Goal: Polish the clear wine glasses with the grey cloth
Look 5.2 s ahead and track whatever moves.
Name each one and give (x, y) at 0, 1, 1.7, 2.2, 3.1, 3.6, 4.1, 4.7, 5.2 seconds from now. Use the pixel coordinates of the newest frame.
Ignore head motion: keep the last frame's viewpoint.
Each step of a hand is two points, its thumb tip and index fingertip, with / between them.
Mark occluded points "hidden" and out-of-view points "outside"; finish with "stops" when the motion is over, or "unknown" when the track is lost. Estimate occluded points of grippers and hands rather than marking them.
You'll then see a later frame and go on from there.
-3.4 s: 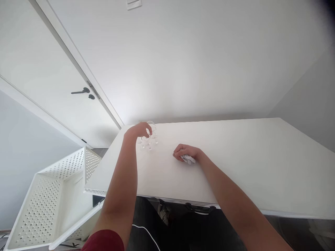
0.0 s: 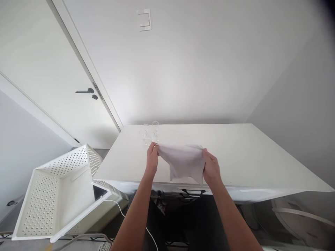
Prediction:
grey cloth: (183, 161) (183, 162) (178, 164) (194, 165) (185, 157) (184, 150) (180, 153) (183, 151) (182, 151)
clear wine glass: (151, 138) (151, 138) (151, 138) (153, 140) (168, 155) (175, 149) stops
left hand: (159, 146)/(158, 151) (166, 158)/(167, 159) (162, 150)/(162, 154) (158, 143)/(152, 142) (170, 157)/(171, 154) (171, 153)/(171, 150) (164, 148)/(162, 152) stops
right hand: (204, 151)/(198, 158) (198, 163)/(198, 163) (190, 161)/(187, 158) (198, 161)/(196, 155) (184, 159)/(182, 153) (183, 149)/(184, 143) (178, 156)/(179, 144) (182, 150)/(181, 143) (180, 153)/(181, 145)

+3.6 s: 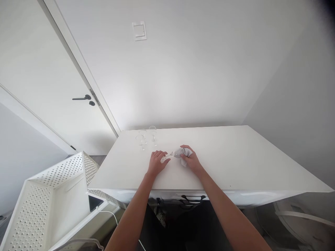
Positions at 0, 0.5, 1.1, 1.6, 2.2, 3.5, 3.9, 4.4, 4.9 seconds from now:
grey cloth: (182, 155) (178, 158) (180, 157) (180, 156) (178, 155) (182, 154) (176, 152) (178, 148) (176, 152)
left hand: (169, 159)/(168, 156) (161, 154)/(159, 158) (161, 154)/(159, 158) (163, 154)/(161, 158) (167, 157)/(165, 159) (170, 157)/(168, 165) (168, 154)/(166, 161) (170, 161)/(168, 165) (171, 157)/(168, 163)
right hand: (180, 154)/(181, 148) (176, 162)/(176, 149) (179, 156)/(178, 148) (177, 159)/(178, 150) (178, 155)/(178, 150) (194, 147)/(178, 148) (181, 151)/(177, 144) (172, 157)/(170, 156) (183, 144)/(176, 144)

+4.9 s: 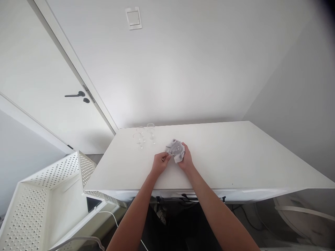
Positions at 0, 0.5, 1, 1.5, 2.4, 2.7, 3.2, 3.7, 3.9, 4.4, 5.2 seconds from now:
grey cloth: (176, 150) (167, 150) (167, 159) (164, 159) (167, 163) (173, 155) (175, 148) (177, 149) (179, 149) (178, 149) (170, 159)
clear wine glass: (174, 150) (169, 147) (163, 153) (159, 151) (161, 151) (162, 151) (162, 150) (165, 151) (165, 151) (164, 151) (158, 150)
left hand: (170, 156)/(168, 161) (169, 153)/(169, 155) (161, 150)/(163, 146) (158, 150)/(160, 145) (158, 151)/(160, 146) (163, 153)/(161, 145) (165, 155)/(158, 147) (168, 157)/(163, 147) (167, 157)/(162, 147) (167, 157)/(162, 147) (162, 152)/(156, 144)
right hand: (183, 142)/(175, 141) (169, 150)/(168, 152) (168, 153)/(165, 153) (163, 158)/(171, 159) (167, 153)/(165, 159) (174, 149)/(174, 154) (174, 147)/(175, 145) (174, 148)/(177, 146) (175, 148)/(179, 145) (174, 148)/(178, 146) (170, 159)/(172, 161)

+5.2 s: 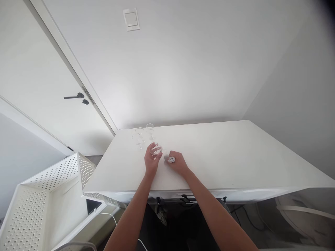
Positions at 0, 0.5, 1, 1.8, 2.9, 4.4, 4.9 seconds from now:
grey cloth: (170, 160) (165, 163) (189, 149) (202, 146) (167, 147) (187, 144) (169, 153)
clear wine glass: (157, 151) (159, 149) (190, 135) (208, 131) stops
clear wine glass: (151, 137) (151, 137) (151, 137) (151, 137) (158, 140) (163, 148) (167, 154)
left hand: (161, 152)/(155, 144) (162, 151)/(156, 143) (160, 149)/(158, 146) (158, 149)/(158, 158) (153, 147)/(151, 145) (167, 155)/(164, 146) (172, 160)/(170, 154)
right hand: (169, 159)/(171, 161) (167, 164)/(159, 157) (190, 153)/(188, 143) (204, 149)/(203, 140) (160, 145)/(163, 144) (188, 141)/(186, 143) (172, 162)/(164, 150)

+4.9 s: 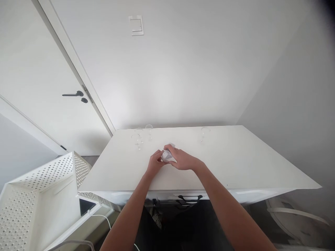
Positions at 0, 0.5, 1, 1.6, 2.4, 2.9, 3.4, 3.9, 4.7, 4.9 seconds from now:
grey cloth: (169, 153) (175, 153) (177, 152) (176, 152) (173, 155) (173, 154) (174, 153) (175, 152) (180, 148) (174, 149)
clear wine glass: (166, 155) (170, 152) (170, 152) (171, 152) (169, 154) (169, 154) (170, 154) (171, 153) (167, 147) (169, 148)
left hand: (170, 161)/(169, 155) (163, 153)/(160, 153) (164, 153)/(160, 154) (166, 155)/(161, 155) (163, 153)/(160, 154) (165, 155)/(162, 155) (165, 155)/(162, 156) (165, 155)/(162, 156) (158, 151)/(159, 149) (161, 152)/(162, 152)
right hand: (170, 163)/(163, 150) (176, 149)/(177, 143) (175, 154)/(176, 144) (174, 155)/(175, 146) (173, 160)/(172, 145) (175, 158)/(172, 146) (174, 157)/(173, 145) (177, 151)/(177, 145) (185, 148)/(184, 141) (179, 156)/(177, 141)

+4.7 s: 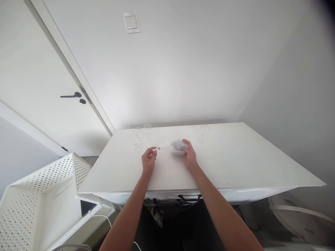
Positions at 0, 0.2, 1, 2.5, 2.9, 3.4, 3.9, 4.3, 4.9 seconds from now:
grey cloth: (178, 147) (172, 149) (174, 151) (174, 148) (175, 153) (171, 150) (166, 154) (168, 157) (167, 163)
clear wine glass: (165, 146) (167, 147) (171, 151) (170, 152) (172, 153) (168, 150) (167, 146) (164, 151) (161, 152)
left hand: (156, 151)/(157, 149) (159, 151)/(160, 152) (164, 155)/(165, 159) (163, 156)/(164, 158) (168, 160)/(166, 164) (164, 155)/(165, 160) (166, 157)/(162, 149) (165, 159)/(165, 147) (161, 154)/(161, 147)
right hand: (183, 147)/(183, 140) (177, 156)/(175, 140) (171, 157)/(175, 143) (168, 156)/(168, 149) (175, 149)/(175, 149) (178, 146)/(167, 145) (167, 153)/(165, 153) (166, 156)/(163, 155) (164, 160)/(162, 158)

